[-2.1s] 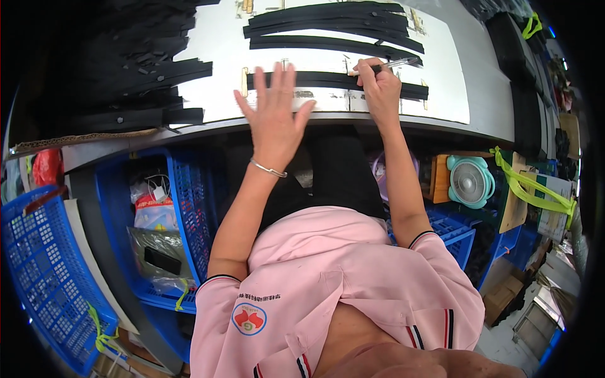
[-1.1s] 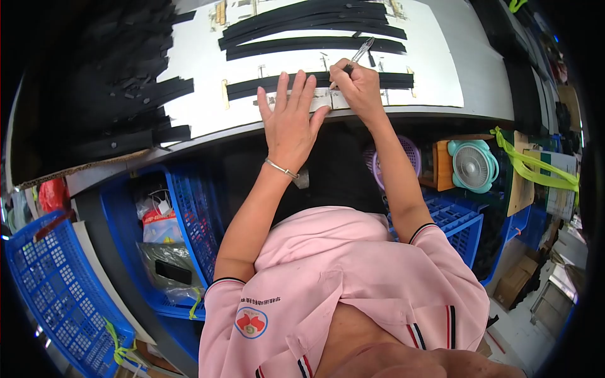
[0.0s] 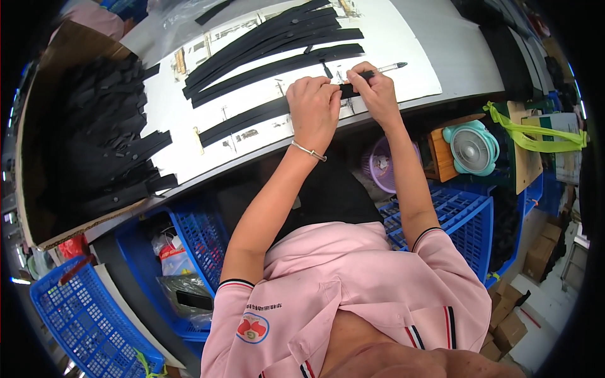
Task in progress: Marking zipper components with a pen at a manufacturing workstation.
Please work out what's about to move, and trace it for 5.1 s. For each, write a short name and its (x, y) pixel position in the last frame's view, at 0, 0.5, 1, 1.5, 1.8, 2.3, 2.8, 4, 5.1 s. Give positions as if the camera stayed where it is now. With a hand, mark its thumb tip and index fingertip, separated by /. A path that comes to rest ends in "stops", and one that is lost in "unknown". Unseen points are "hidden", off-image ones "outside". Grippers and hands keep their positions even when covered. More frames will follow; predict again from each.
clear pen with black grip: (378, 71) (378, 73) (373, 71) (400, 73) (403, 72) (402, 71) (396, 65) (385, 117) (365, 114)
black zipper: (285, 105) (285, 105) (285, 105) (273, 65) (280, 69) stops
black zipper: hidden hidden hidden hidden hidden (142, 145) (131, 145) (295, 100) (284, 104)
left hand: (338, 94)/(337, 89) (338, 94)/(337, 91) (337, 96)/(334, 88) (314, 80)/(304, 64) (224, 118)/(229, 95) (168, 136)/(168, 130) (157, 138)/(160, 132) (286, 116)/(280, 100) (255, 142)/(232, 123)
right hand: (350, 73)/(351, 79) (349, 76)/(350, 80) (349, 80)/(349, 85) (373, 71)/(369, 75) (373, 70)/(369, 73) (376, 67)/(372, 70) (372, 63)/(368, 65) (371, 96)/(369, 77) (331, 93)/(324, 79)

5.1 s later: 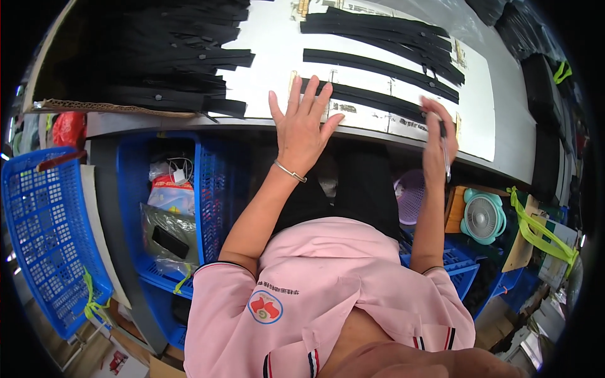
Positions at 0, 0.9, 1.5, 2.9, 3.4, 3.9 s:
clear pen with black grip: (445, 149) (371, 86) (365, 85) (426, 104) (417, 101) (466, 119)
left hand: (340, 118)/(330, 89) (342, 117)/(327, 86) (340, 117)/(326, 86) (382, 107)/(381, 101) (381, 107)/(379, 102) (386, 109)/(386, 104)
right hand: (428, 117)/(428, 103) (341, 83)/(342, 87) (338, 89)/(338, 92) (400, 93)/(397, 99) (397, 99)/(395, 105) (449, 107)/(440, 112)

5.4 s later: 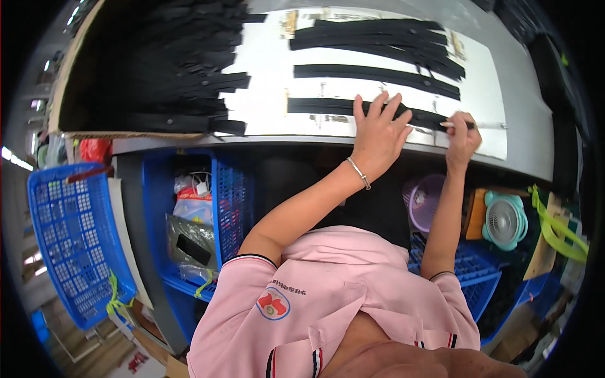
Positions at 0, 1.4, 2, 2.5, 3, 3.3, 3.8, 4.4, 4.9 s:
clear pen with black grip: (475, 126) (458, 116) (431, 162) (453, 159) (366, 92) (358, 91) (357, 92) (390, 100) (417, 99)
black zipper: (380, 111) (377, 73) stops
black zipper: (175, 85) (295, 95) (357, 106) (374, 107) stops
left hand: (408, 131)/(409, 114) (368, 112)/(369, 93) (360, 131)/(353, 99) (327, 130)/(307, 100) stops
right hand: (457, 114)/(451, 119) (447, 105)/(444, 97) (428, 135)/(436, 117) (452, 135)/(457, 122) (339, 92)/(336, 89) (328, 93)/(332, 100) (328, 99)/(328, 105) (359, 96)/(353, 101) (391, 94)/(387, 99)

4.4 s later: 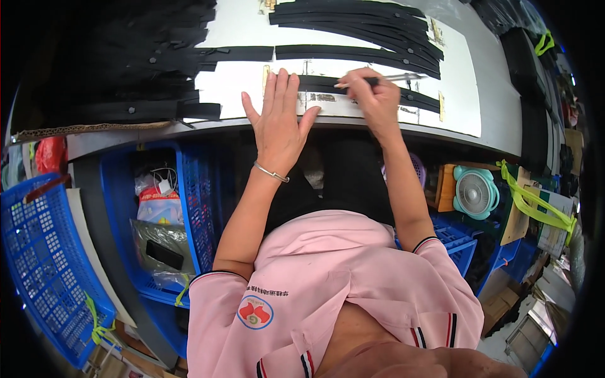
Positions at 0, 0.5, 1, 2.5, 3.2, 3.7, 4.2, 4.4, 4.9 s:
clear pen with black grip: (382, 80) (405, 81) (400, 81) (449, 98) (440, 99) (440, 98) (424, 96) (418, 90) (419, 113)
black zipper: (361, 87) (361, 87) (361, 87) (361, 87) (361, 87) (361, 87) (361, 81) (358, 52) (373, 49)
black zipper: (189, 56) (189, 56) (189, 56) (189, 56) (189, 56) (189, 56) (184, 56) (183, 53) (304, 91)
left hand: (315, 110)/(294, 78) (313, 109)/(292, 78) (364, 117)/(361, 91) (395, 108)/(399, 93) (408, 103)/(408, 100) (408, 104)/(410, 98) (234, 63)/(243, 46) (235, 51)/(243, 41) (372, 98)/(377, 87)
right hand: (350, 75)/(343, 80) (379, 75)/(373, 80) (375, 75)/(371, 78) (428, 89)/(420, 91) (422, 90)/(416, 93) (423, 97)/(417, 102) (406, 91)/(415, 83) (397, 81)/(413, 72) (409, 87)/(415, 81)

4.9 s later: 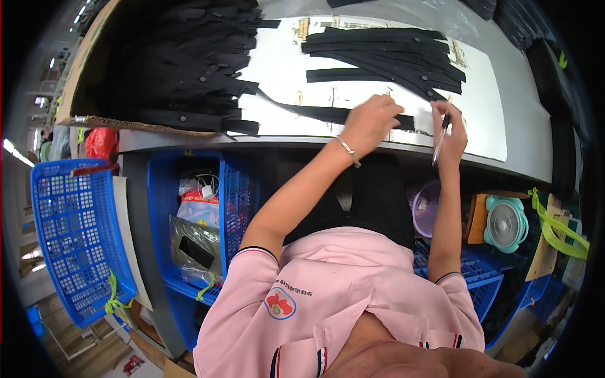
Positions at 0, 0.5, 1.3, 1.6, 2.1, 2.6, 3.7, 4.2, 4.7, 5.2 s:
clear pen with black grip: (441, 137) (447, 168) (453, 160) (390, 101) (372, 98) (368, 98) (408, 133) (406, 134) (426, 111) (425, 114)
black zipper: (331, 114) (373, 116) (383, 115) (384, 111) (384, 111) (384, 111) (386, 114) stops
left hand: (396, 123)/(401, 112) (391, 137)/(397, 116) (345, 137)/(330, 108) (347, 137)/(333, 107) (349, 140)/(334, 110) (348, 139)/(333, 109) (345, 139)/(331, 109) (389, 124)/(387, 115) unknown
right hand: (433, 112)/(438, 106) (442, 144)/(446, 133) (440, 129)/(443, 117) (357, 97)/(354, 96) (344, 97)/(346, 99) (342, 105)/(343, 107) (395, 118)/(398, 107) (395, 116)/(398, 104) (402, 105)/(402, 106) (401, 106)/(401, 109)

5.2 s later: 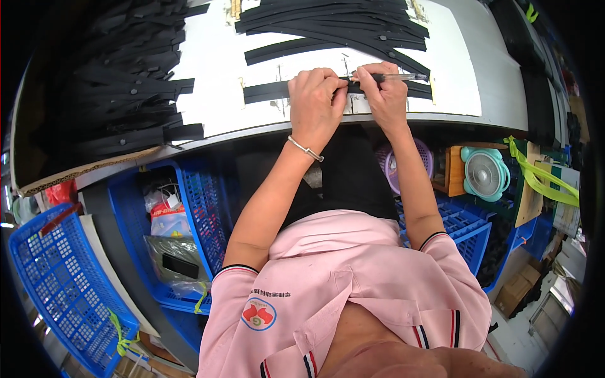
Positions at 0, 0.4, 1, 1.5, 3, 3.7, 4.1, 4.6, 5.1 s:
clear pen with black grip: (388, 77) (382, 78) (448, 80) (436, 79) (446, 87) (447, 84) stops
black zipper: (333, 43) (333, 43) (333, 43) (333, 43) (324, 26) stops
black zipper: (354, 42) (354, 42) (354, 42) (354, 42) (345, 18) (341, 3) stops
black zipper: (340, 86) (340, 86) (340, 86) (340, 86) (334, 19) (328, 7) stops
black zipper: hidden hidden (126, 143) (126, 143) (126, 143) (118, 145) (129, 130) (156, 113) (167, 118)
left hand: (344, 90)/(344, 85) (343, 89)/(343, 85) (339, 90)/(340, 87) (390, 91)/(392, 85) (380, 35)/(377, 10) (181, 94)/(147, 95) (200, 53)/(161, 58) (167, 71)/(141, 71) (231, 83)/(222, 66)
right hand: (357, 72)/(358, 75) (355, 78)/(354, 84) (424, 71)/(414, 76) (414, 70)/(406, 77) (424, 80)/(417, 87) (423, 76)/(416, 81) stops

